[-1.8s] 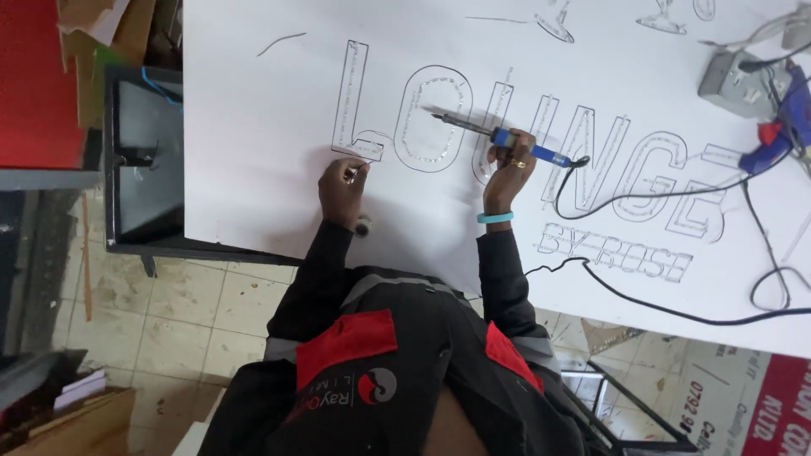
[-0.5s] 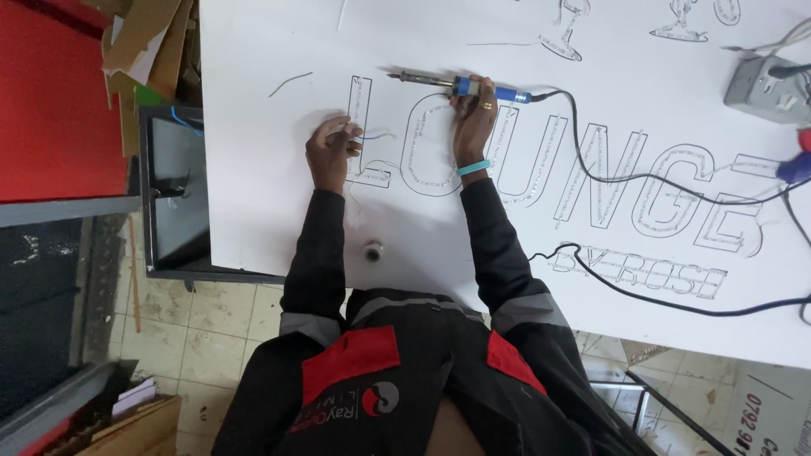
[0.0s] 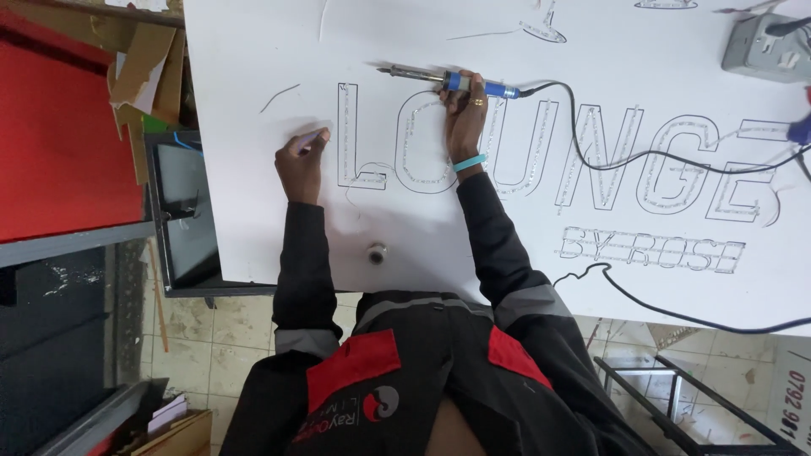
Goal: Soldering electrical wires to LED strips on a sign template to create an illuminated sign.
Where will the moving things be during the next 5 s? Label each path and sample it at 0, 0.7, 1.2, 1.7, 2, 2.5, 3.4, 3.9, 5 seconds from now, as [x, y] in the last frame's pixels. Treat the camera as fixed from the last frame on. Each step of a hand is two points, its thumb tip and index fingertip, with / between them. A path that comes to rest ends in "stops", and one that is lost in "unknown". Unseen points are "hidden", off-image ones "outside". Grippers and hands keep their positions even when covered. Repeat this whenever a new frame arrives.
blue-handled soldering iron: [454, 81] [428, 105] [412, 133] [403, 129] stops
short blue wire: [308, 148] [338, 75] [354, 62] [356, 66] [355, 64] [359, 65] stops
left hand: [325, 133]/[325, 131] [351, 90]/[345, 80] [360, 88]/[353, 77] [359, 91]/[344, 69] stops
right hand: [480, 75]/[459, 73] [445, 89]/[433, 101] [421, 126]/[425, 130] [409, 127]/[415, 128] stops

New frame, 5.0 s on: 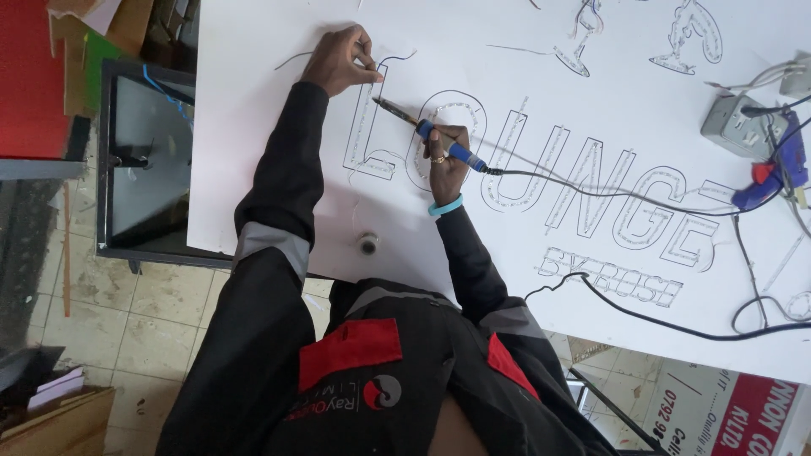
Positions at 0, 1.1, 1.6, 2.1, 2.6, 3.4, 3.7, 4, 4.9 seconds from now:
blue-handled soldering iron: [427, 129] [504, 201] [514, 202] [527, 205] [557, 197] [484, 222] [470, 230] [471, 225] [560, 235]
thin dark bent wire: hidden hidden outside outside [570, 44] [441, 261] [449, 261] [443, 258] [544, 33]
left hand: [383, 78]/[368, 55] [384, 85]/[372, 63] [405, 33]/outside outside outside [452, 248]/[453, 251] [438, 250]/[431, 247] [439, 243]/[431, 242] [497, 40]/[522, 32]
right hand: [436, 130]/[436, 131] [524, 202]/[514, 207] [534, 203]/[523, 204] [546, 204]/[533, 207] [555, 209]/[553, 197] [455, 246]/[469, 241] [446, 251]/[454, 254] [445, 245]/[454, 248] [529, 237]/[543, 245]

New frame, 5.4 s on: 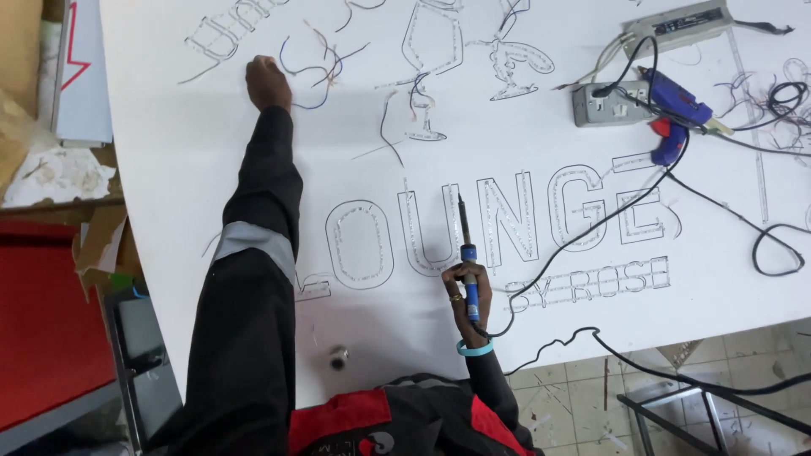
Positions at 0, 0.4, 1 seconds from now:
blue-handled soldering iron: [469, 255] [460, 254] [427, 269]
thin pale wire: [281, 58] [306, 35] [403, 291]
left hand: [267, 57]/[272, 56] [300, 23]/[296, 24] [397, 289]/[407, 288]
right hand: [445, 275]/[458, 274] [436, 272]/[450, 273] [410, 292]/[420, 291]

